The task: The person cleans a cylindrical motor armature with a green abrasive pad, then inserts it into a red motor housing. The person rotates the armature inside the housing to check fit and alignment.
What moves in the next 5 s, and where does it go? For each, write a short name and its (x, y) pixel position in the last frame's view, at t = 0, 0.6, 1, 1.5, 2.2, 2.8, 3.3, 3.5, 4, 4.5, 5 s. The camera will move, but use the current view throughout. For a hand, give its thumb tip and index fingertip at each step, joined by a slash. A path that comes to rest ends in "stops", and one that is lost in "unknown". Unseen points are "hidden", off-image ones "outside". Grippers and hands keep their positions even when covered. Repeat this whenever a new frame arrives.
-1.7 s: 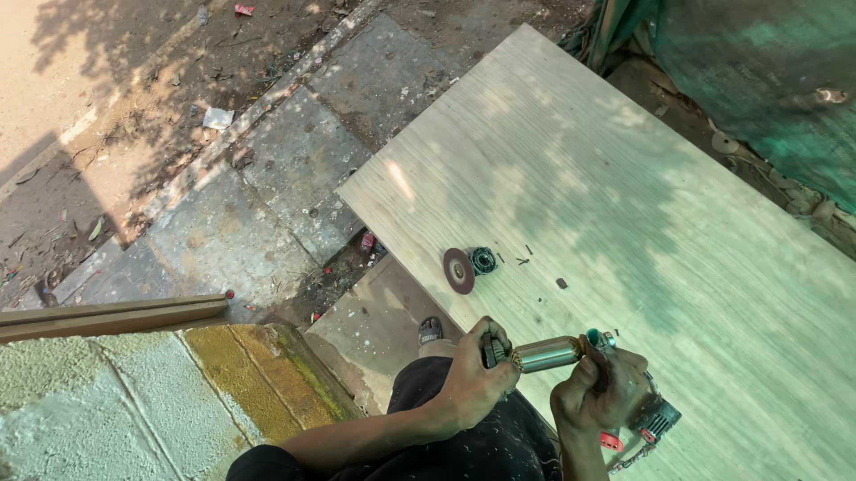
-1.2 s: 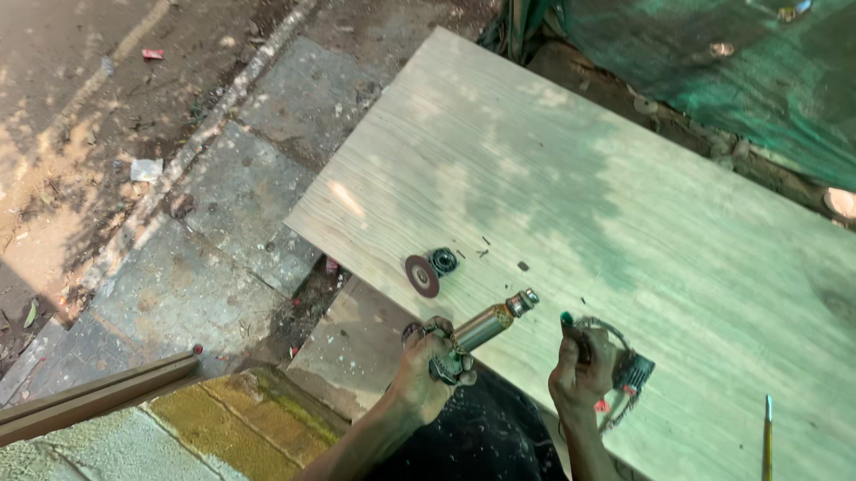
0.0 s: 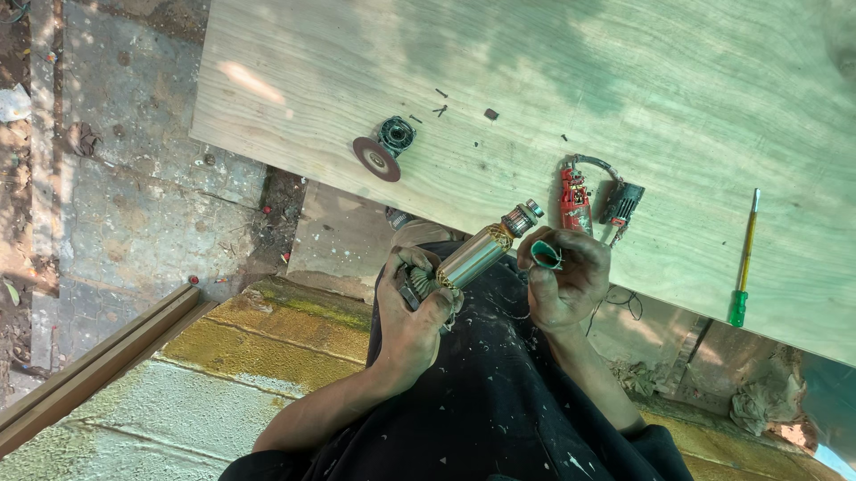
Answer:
cylindrical motor armature: (471, 258) (471, 271) (484, 281) (490, 285) (478, 264) (486, 263) (482, 264) (481, 266) (488, 270) (496, 267) (480, 258)
folded green and brown abrasive pad: (544, 255) (534, 263) (562, 271) (564, 261) (568, 274) (573, 269) (562, 274) (549, 228) (556, 278) (566, 244) (589, 238)
left hand: (447, 289)/(427, 272) (449, 303)/(423, 280) (463, 319)/(433, 286) (468, 322)/(441, 288) (447, 293)/(432, 273) (452, 285)/(449, 270) (446, 280)/(451, 269) (439, 281)/(446, 275) (449, 278)/(494, 281) (464, 287)/(462, 268) (455, 294)/(430, 266)
right hand: (539, 271)/(555, 246) (528, 271)/(544, 254) (557, 270)/(565, 258) (555, 258)/(566, 244) (558, 269)/(569, 256) (560, 263)/(571, 248) (552, 263)/(560, 253) (549, 233)/(556, 221) (548, 270)/(552, 258) (566, 257)/(567, 232) (595, 247)/(580, 227)

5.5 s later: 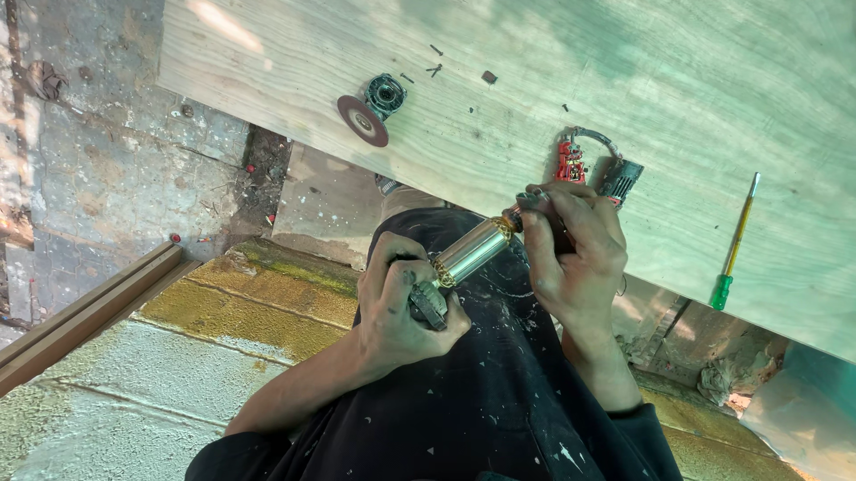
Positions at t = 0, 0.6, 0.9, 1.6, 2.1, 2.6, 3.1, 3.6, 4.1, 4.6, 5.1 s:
cylindrical motor armature: (471, 251) (473, 240) (474, 228) (476, 221) (472, 221) (479, 226) (435, 202) (472, 218) (476, 233) (421, 247) (524, 279)
folded green and brown abrasive pad: (538, 204) (532, 187) (537, 190) (543, 153) (550, 199) (532, 189) (539, 199) (555, 127) (555, 127) (536, 113) (572, 208)
left hand: (450, 293)/(422, 270) (463, 289)/(444, 275) (445, 264)/(422, 234) (456, 259)/(436, 238) (448, 253)/(424, 227) (459, 262)/(432, 235) (400, 222)/(401, 210) (434, 225)/(456, 227) (455, 262)/(435, 238) (414, 258)/(386, 236) unknown
right hand: (532, 216)/(545, 193) (523, 193)/(529, 183) (529, 195)/(533, 185) (540, 148)/(532, 142) (547, 205)/(556, 182) (525, 194)/(536, 169) (528, 198)/(538, 181) (552, 190)/(547, 150) (551, 204)/(545, 171) (524, 106)/(551, 102) (570, 201)/(576, 194)

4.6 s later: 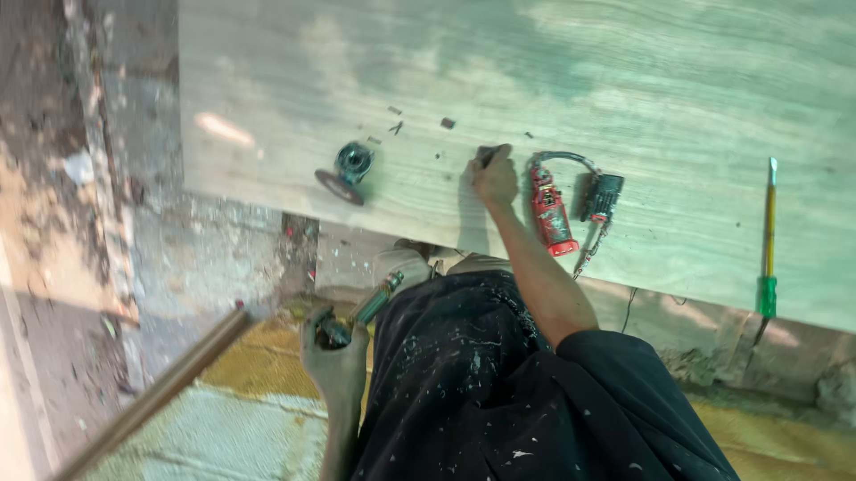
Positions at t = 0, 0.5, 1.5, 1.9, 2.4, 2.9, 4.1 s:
cylindrical motor armature: (366, 310) (474, 329) (704, 368) (846, 446) outside outside outside
folded green and brown abrasive pad: (484, 155) (534, 243) (641, 420) outside outside outside outside
right hand: (471, 151)/(500, 140) (527, 237)/(536, 227) (636, 413)/(636, 407) outside outside outside outside

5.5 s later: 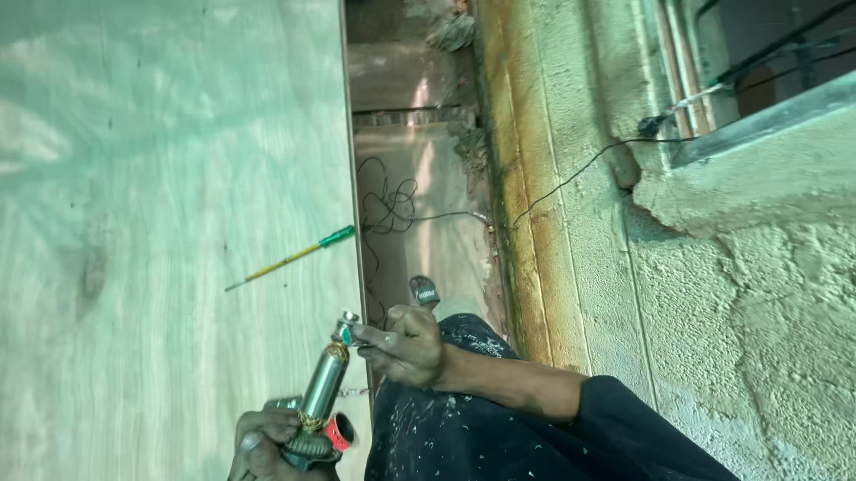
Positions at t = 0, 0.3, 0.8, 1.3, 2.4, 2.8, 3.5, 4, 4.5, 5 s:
cylindrical motor armature: (322, 387) (284, 375) (374, 357) (360, 384) (347, 377) (360, 381) (360, 369) (354, 384) (344, 387) (275, 449)
folded green and brown abrasive pad: (348, 335) (350, 330) (394, 256) (433, 290) (407, 329) (396, 312) (455, 284) (421, 279) (419, 301) (404, 323)
left hand: (252, 419)/(290, 410) (230, 368)/(266, 372) (302, 371)/(333, 377) (285, 414)/(327, 417) (279, 417)/(326, 418) (284, 407)/(326, 410) (282, 400)/(325, 402) (324, 413)/(344, 404) (297, 418)/(339, 414) outside
right hand: (356, 349)/(353, 325) (360, 342)/(353, 320) (406, 258)/(394, 248) (423, 293)/(412, 280) (387, 337)/(382, 321) (387, 335)/(382, 316) (447, 312)/(437, 283) (399, 279)/(391, 278) (407, 328)/(400, 301) (380, 339)/(373, 327)

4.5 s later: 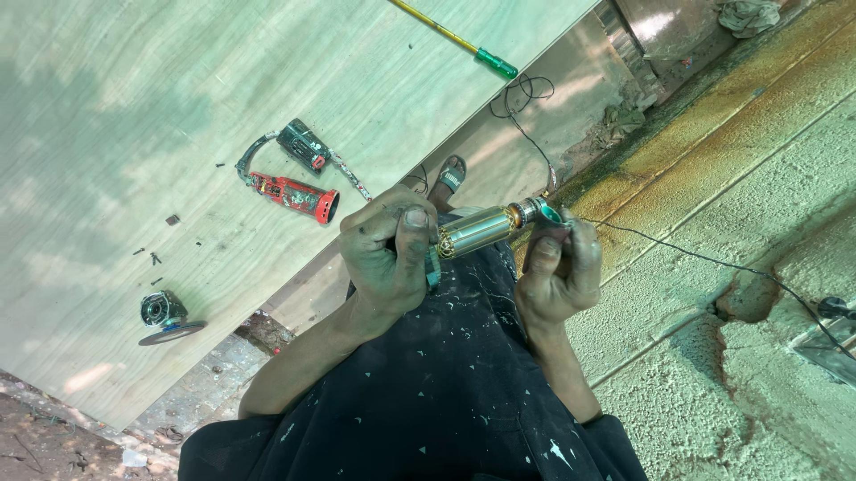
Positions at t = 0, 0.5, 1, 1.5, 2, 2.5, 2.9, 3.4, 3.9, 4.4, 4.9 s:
cylindrical motor armature: (476, 231) (342, 196) (351, 437) (188, 340) (267, 307) (372, 238) (314, 265) (282, 281) (265, 292) (306, 268) (266, 267)
folded green and brown abrasive pad: (550, 216) (467, 196) (370, 78) stops
red motor housing: (296, 196) (296, 196) (296, 196) (296, 196) (296, 196) (280, 202) (240, 222) (250, 229) (244, 239) (226, 245) (240, 241)
black rear cover on cord: (304, 146) (304, 146) (304, 146) (304, 146) (304, 146) (304, 146) (304, 146) (290, 165) (286, 164) (273, 186) (263, 197)
left hand: (420, 210)/(433, 239) (245, 210)/(294, 223) outside (140, 416)/(147, 399) (270, 212)/(275, 215) (265, 177)/(290, 179) (208, 207)/(242, 196) (222, 219)/(261, 205) (215, 227)/(255, 214) (198, 243)/(241, 219) (213, 241)/(261, 216)
right hand: (548, 238)/(569, 211) (455, 192)/(457, 176) (392, 237)/(356, 222) (226, 302)/(227, 305) (279, 276)/(248, 288) (391, 235)/(370, 229) (331, 260)/(306, 244) (288, 292)/(281, 260) (271, 293)/(268, 268) (327, 248)/(331, 250) (280, 292)/(261, 221)

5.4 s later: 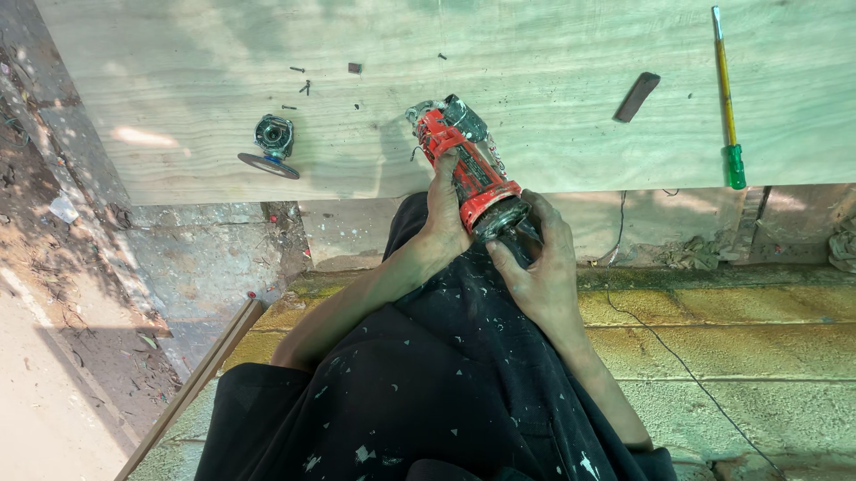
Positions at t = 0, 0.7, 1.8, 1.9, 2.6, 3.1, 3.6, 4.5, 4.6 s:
cylindrical motor armature: (502, 219) (498, 218) (537, 240) (544, 240) (539, 231) hidden hidden hidden hidden
red motor housing: (465, 168) (464, 174) (475, 172) (479, 170) (482, 168) (505, 186) (503, 188) stops
black rear cover on cord: (464, 119) (459, 120) (409, 98) (404, 95) (393, 116) (417, 102) (413, 85) stops
left hand: (446, 149)/(479, 155) (441, 148)/(481, 156) (476, 161)/(479, 148) (482, 166)/(483, 150) (485, 150)/(477, 149) (551, 202)/(499, 162) (545, 200)/(519, 157) (535, 206)/(525, 167) (536, 206)/(525, 168)
right hand: (493, 247)/(534, 192) (474, 247)/(530, 189) (602, 205)/(556, 162) (602, 194)/(548, 164) (609, 229)/(600, 160) (643, 190)/(571, 180) (647, 233)/(575, 205) (636, 218)/(580, 206) (636, 263)/(592, 214)

